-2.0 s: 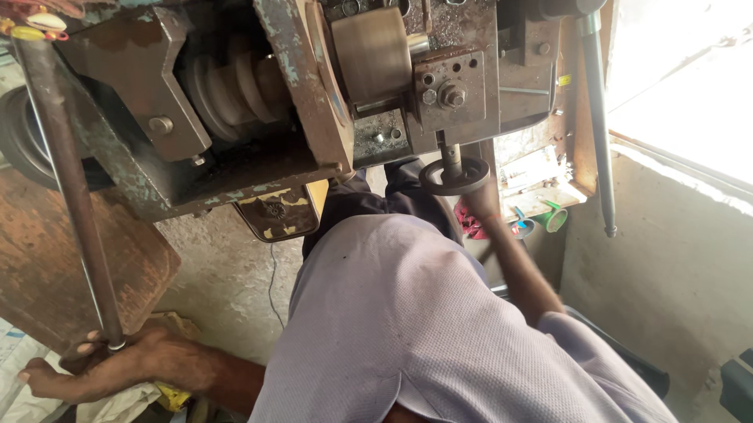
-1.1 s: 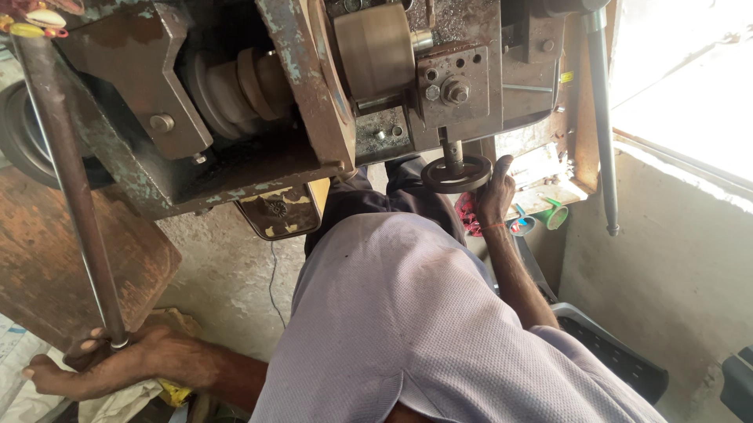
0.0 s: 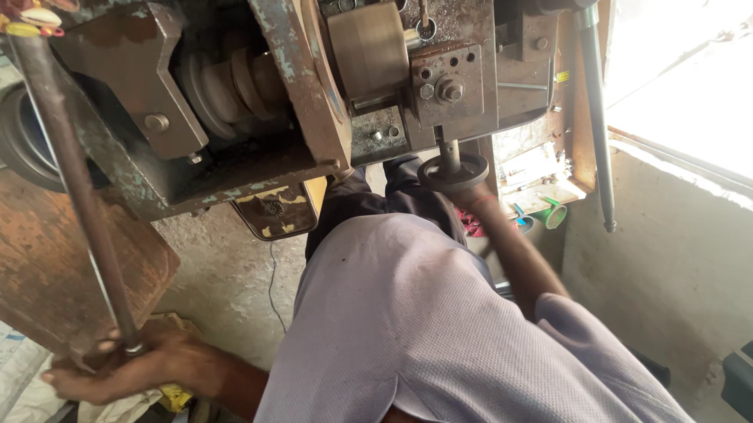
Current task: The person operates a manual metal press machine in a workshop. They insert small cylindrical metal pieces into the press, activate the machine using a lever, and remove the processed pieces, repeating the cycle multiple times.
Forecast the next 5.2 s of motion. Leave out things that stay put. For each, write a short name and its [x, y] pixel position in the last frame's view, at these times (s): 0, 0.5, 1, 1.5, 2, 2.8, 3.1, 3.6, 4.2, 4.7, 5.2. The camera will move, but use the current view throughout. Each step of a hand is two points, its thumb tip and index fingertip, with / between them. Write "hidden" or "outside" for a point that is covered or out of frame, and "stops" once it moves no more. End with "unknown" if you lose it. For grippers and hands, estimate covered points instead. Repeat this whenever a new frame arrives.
left hand: [53, 379]/[62, 346] [41, 381]/[48, 352] [42, 382]/[43, 353] [44, 383]/[47, 354] [51, 381]/[52, 349] [50, 380]/[60, 352] [41, 385]/[44, 350] [39, 383]/[51, 355] [47, 384]/[52, 353] [43, 384]/[52, 351] [47, 378]/[59, 350]
right hand: [432, 184]/[434, 179] [465, 182]/[462, 186] [498, 162]/[467, 174] [508, 156]/[474, 167] [447, 182]/[439, 192] [434, 182]/[434, 180] [466, 182]/[459, 178] [501, 163]/[466, 173] [510, 159]/[471, 170] [472, 180]/[464, 189] [435, 184]/[432, 180]

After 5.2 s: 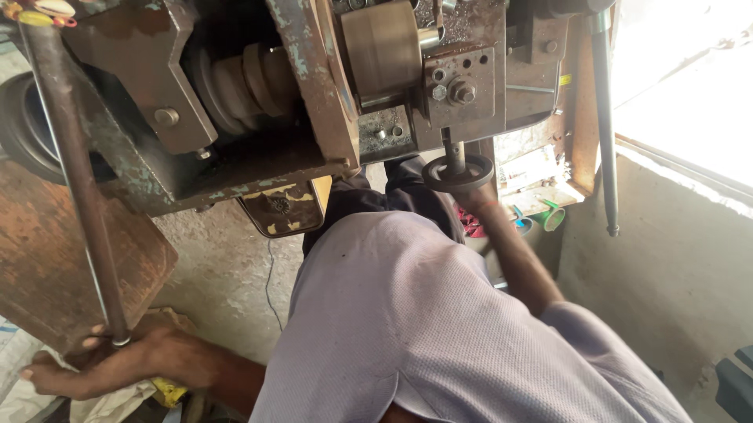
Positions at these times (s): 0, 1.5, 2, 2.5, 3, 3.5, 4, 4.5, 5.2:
left hand: [40, 376]/[52, 347] [39, 379]/[45, 348] [35, 376]/[48, 343] [32, 376]/[45, 342] [38, 378]/[43, 346] [41, 378]/[42, 346] [40, 376]/[47, 343] [43, 381]/[63, 346] [33, 379]/[34, 349]
right hand: [436, 185]/[433, 182] [482, 172]/[458, 186] [445, 200]/[441, 206] [426, 193]/[426, 190] [467, 184]/[455, 196] [511, 162]/[473, 169] [442, 188]/[434, 197] [432, 190]/[434, 189] [440, 187]/[439, 178]

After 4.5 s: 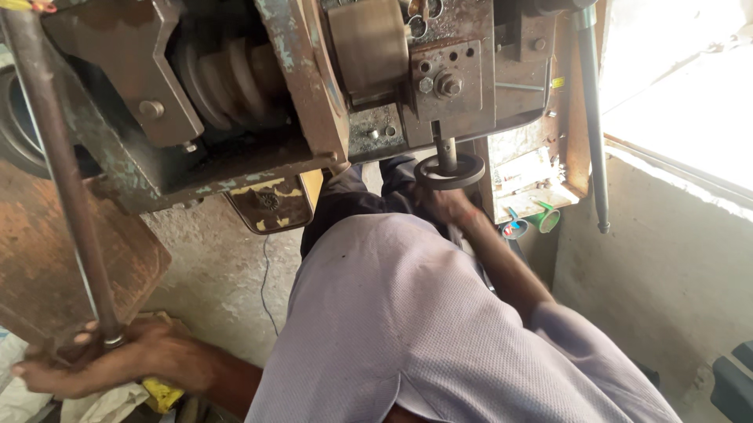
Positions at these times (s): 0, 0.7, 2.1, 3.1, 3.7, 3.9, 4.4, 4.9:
left hand: [32, 379]/[53, 344] [22, 378]/[24, 348] [26, 379]/[35, 346] [28, 378]/[32, 346] [35, 377]/[33, 346] [33, 378]/[34, 349] [29, 374]/[44, 342] [30, 375]/[48, 346]
right hand: [427, 187]/[428, 187] [434, 183]/[433, 175] [466, 176]/[456, 185] [434, 191]/[430, 185] [502, 155]/[466, 162] [504, 157]/[466, 172] [466, 184]/[456, 182] [428, 185]/[427, 182]

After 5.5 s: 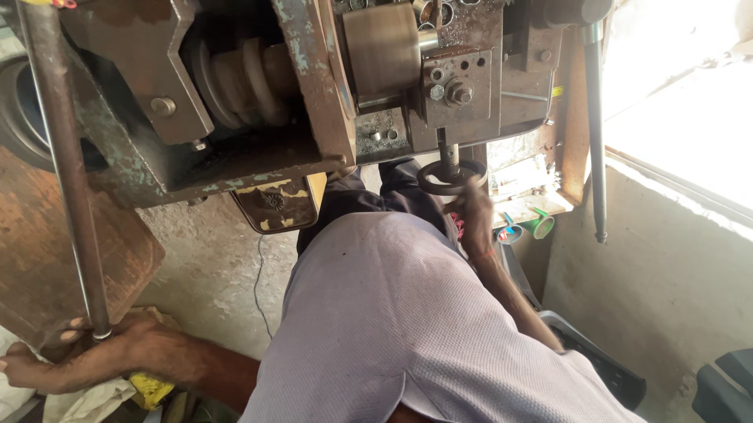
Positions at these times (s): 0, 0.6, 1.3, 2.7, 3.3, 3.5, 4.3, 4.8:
right hand: [457, 182]/[456, 183] [511, 160]/[468, 167] [469, 187]/[458, 186] [507, 162]/[467, 173] [463, 177]/[447, 191] [433, 171]/[427, 175] [436, 199]/[431, 197] [486, 171]/[462, 178]

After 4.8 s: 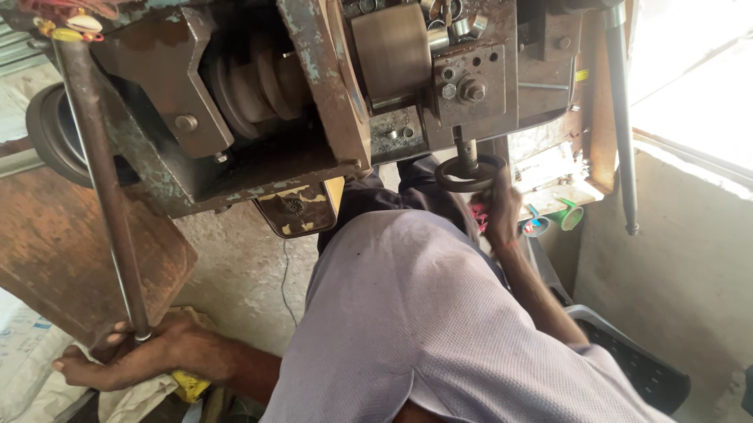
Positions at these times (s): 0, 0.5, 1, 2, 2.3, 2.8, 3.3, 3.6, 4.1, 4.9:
right hand: [503, 170]/[479, 177] [530, 154]/[487, 166] [438, 184]/[440, 182] [481, 181]/[475, 172] [484, 177]/[468, 187] [530, 157]/[489, 166] [453, 188]/[445, 194] [486, 186]/[474, 190] [440, 186]/[441, 183] [521, 164]/[486, 169]

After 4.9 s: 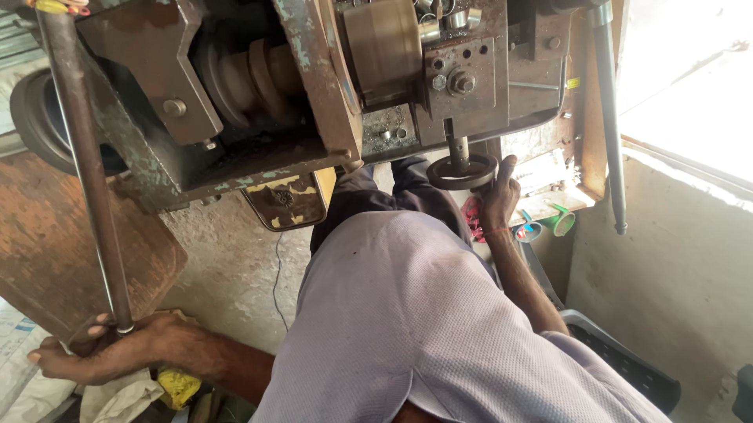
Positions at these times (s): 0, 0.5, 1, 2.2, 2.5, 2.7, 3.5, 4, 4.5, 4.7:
left hand: [51, 362]/[47, 336] [55, 364]/[66, 330] [55, 366]/[73, 331] [48, 366]/[60, 334] stops
right hand: [514, 157]/[479, 164] [522, 151]/[479, 159] [477, 168]/[469, 165] [491, 165]/[468, 177] [522, 151]/[480, 162] [523, 149]/[480, 163] [471, 190]/[463, 194] [431, 185]/[435, 185] [466, 178]/[454, 185] [516, 156]/[477, 163]

